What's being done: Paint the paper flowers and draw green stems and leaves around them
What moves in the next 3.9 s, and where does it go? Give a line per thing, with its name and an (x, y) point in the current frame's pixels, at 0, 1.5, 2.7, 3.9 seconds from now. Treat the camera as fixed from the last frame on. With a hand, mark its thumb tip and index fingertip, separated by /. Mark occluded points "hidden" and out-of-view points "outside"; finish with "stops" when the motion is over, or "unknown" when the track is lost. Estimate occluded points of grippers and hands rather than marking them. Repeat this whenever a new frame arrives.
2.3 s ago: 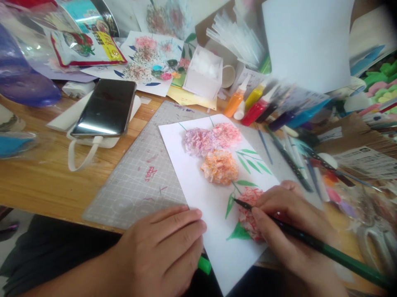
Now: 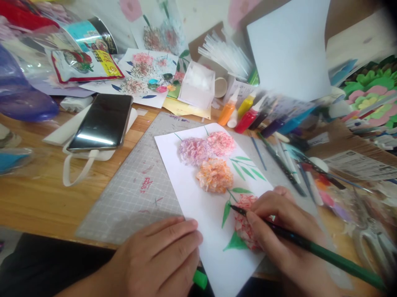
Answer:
white sheet with paper flowers: (216, 193) (220, 192) (216, 203) (208, 190)
dark green brush pen: (305, 244) (300, 251) (298, 265) (269, 253)
bright green pen cap: (200, 279) (169, 210) (176, 261) outside
left hand: (187, 269)/(203, 258) (165, 219)/(179, 198) (168, 265)/(178, 257) outside/(197, 283)
right hand: (250, 212)/(258, 227) (293, 238)/(284, 218) (284, 251)/(273, 227) (232, 225)/(233, 229)

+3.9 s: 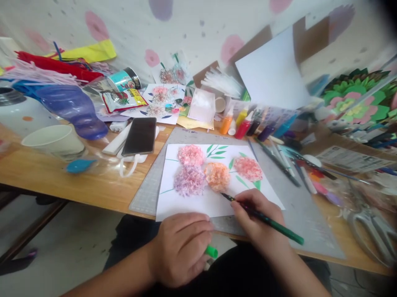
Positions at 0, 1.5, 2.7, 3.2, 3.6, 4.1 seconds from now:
dark green brush pen: (262, 217) (269, 224) (270, 217) (269, 214) (267, 213) (266, 212)

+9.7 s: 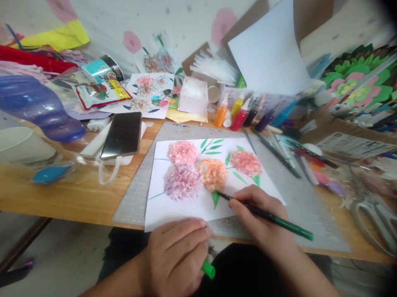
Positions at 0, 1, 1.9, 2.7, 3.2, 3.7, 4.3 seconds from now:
white sheet with paper flowers: (211, 180) (212, 183) (225, 190) (224, 195) (221, 196) (219, 193) (214, 189)
dark green brush pen: (265, 214) (307, 252) (335, 274) (326, 256) (306, 234) (302, 191) (297, 144)
bright green pen cap: (208, 269) (148, 243) (155, 188) (165, 178) (166, 184) (167, 184) (166, 180)
left hand: (199, 266)/(206, 249) (148, 252)/(155, 237) (156, 194)/(159, 178) (164, 183)/(169, 168) (167, 189)/(172, 175) (167, 189)/(175, 173) (166, 185)/(173, 171)
right hand: (233, 200)/(234, 206) (284, 231)/(278, 216) (310, 267)/(302, 252) (296, 252)/(292, 237) (287, 232)/(283, 218) unknown

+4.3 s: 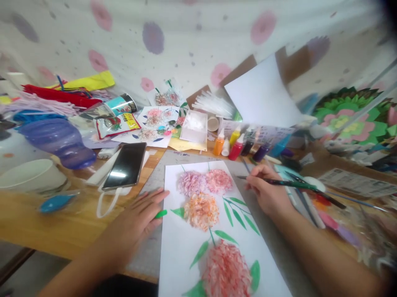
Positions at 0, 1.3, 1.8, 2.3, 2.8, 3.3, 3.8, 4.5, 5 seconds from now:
white sheet with paper flowers: (210, 227) (202, 220) (202, 217) (167, 237) (166, 240) (167, 244) stops
dark green brush pen: (290, 185) (286, 176) (286, 172) (264, 178) (253, 177) (250, 181) (288, 229) (272, 252) (271, 255)
bright green pen cap: (161, 214) (167, 207) (126, 223) (81, 240) (101, 235) stops
left hand: (161, 220)/(170, 204) (166, 212)/(170, 200) unknown
right hand: (246, 176)/(253, 176) (239, 154)/(234, 150) (239, 150)/(230, 149) (231, 171)/(228, 169) (227, 173)/(228, 171) (225, 177)/(233, 185) (237, 210)/(249, 215) (230, 236)/(241, 252) (229, 242)/(241, 259)

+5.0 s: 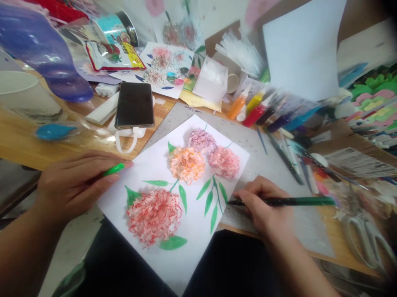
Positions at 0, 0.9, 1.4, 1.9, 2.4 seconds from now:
dark green brush pen: (280, 201) (289, 200) (295, 203) (295, 242) (326, 263)
bright green pen cap: (114, 169) (115, 169) (115, 170) (116, 169) (56, 224)
left hand: (118, 173)/(129, 166) (118, 173)/(128, 165) (116, 175)/(129, 166) (117, 176)/(127, 166) (67, 227)/(95, 215)
right hand: (239, 190)/(248, 203) (245, 188)/(255, 202) (249, 181)/(257, 195) (240, 208)/(250, 228) (273, 222)/(275, 228)

